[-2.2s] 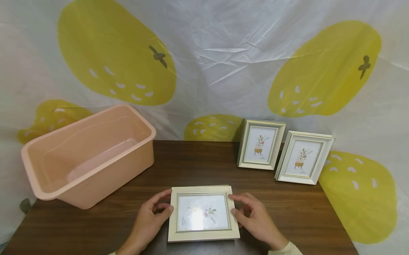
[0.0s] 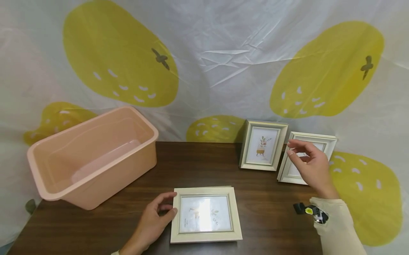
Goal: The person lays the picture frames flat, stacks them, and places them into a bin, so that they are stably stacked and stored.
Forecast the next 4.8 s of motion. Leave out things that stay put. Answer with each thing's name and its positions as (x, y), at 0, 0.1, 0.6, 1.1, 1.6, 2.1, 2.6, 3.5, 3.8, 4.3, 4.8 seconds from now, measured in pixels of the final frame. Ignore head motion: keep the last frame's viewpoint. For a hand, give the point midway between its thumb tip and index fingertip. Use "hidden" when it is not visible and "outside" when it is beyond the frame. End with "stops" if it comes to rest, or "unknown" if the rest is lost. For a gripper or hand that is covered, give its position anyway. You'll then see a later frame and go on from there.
white picture frame with gold trim: (305, 159) (305, 159) (305, 159) (305, 159) (304, 162) (298, 166) (294, 171) (290, 178) (281, 177) (261, 182) (241, 192)
left hand: (182, 197) (182, 197) (182, 197) (182, 197) (181, 196) (182, 197) (182, 197) (182, 196) (180, 195) (190, 189) (203, 184)
right hand: (286, 146) (290, 143) (306, 140) (309, 143) (312, 148) (310, 155) (308, 159) (310, 165) (305, 164) (286, 168) (269, 177)

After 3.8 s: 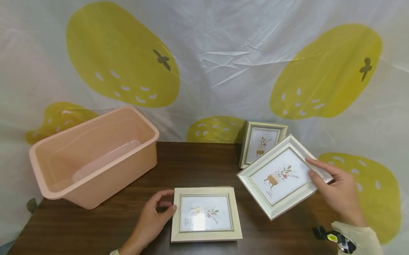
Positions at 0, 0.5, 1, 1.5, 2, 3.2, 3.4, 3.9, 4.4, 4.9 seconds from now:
white picture frame with gold trim: (281, 176) (261, 181) (241, 190) (232, 201) (231, 204) (225, 195) (226, 195) (225, 193) (220, 191) (215, 201)
left hand: (181, 194) (191, 189) (203, 184) (206, 182) (206, 186) (195, 192) (195, 192) (196, 194) (195, 191) (187, 189)
right hand: (305, 164) (286, 168) (269, 177) (260, 185) (259, 186) (254, 177) (254, 177) (251, 176) (248, 179) (244, 187)

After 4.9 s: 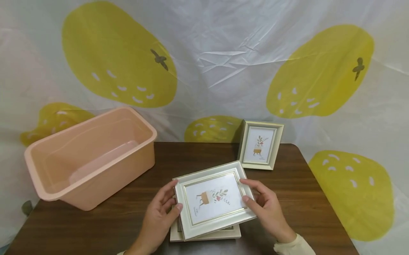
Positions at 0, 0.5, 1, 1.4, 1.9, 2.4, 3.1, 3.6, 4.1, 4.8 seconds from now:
white picture frame with gold trim: (213, 200) (207, 206) (205, 207) stops
left hand: (185, 189) (179, 189) (177, 188) (176, 191) (178, 191) (179, 190) stops
right hand: (242, 186) (239, 192) (236, 191) (233, 193) (234, 193) (234, 195) (235, 193) (240, 183) (246, 165) (255, 140)

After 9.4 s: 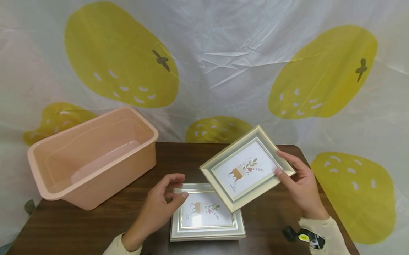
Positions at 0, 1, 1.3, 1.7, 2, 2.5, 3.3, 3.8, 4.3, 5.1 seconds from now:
cream picture frame with grey inner border: (246, 169) (230, 196) (232, 198) (229, 194) (225, 195) (224, 191) (218, 189) (213, 199) (206, 201) (207, 205)
left hand: (190, 181) (205, 184) (206, 186) (202, 184) (197, 184) (190, 183) (191, 189) (183, 186) (178, 182) (179, 187)
right hand: (276, 159) (263, 178) (264, 178) (261, 178) (255, 179) (251, 177) (246, 179) (243, 183) (239, 185) (239, 191)

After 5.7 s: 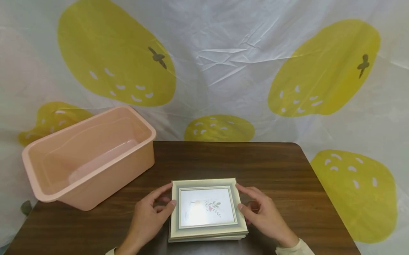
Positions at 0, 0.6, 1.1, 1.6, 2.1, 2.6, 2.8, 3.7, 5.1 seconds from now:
left hand: (179, 189) (179, 189) (178, 191) (178, 193) (177, 193) (174, 189) (166, 185) (95, 173) (63, 176)

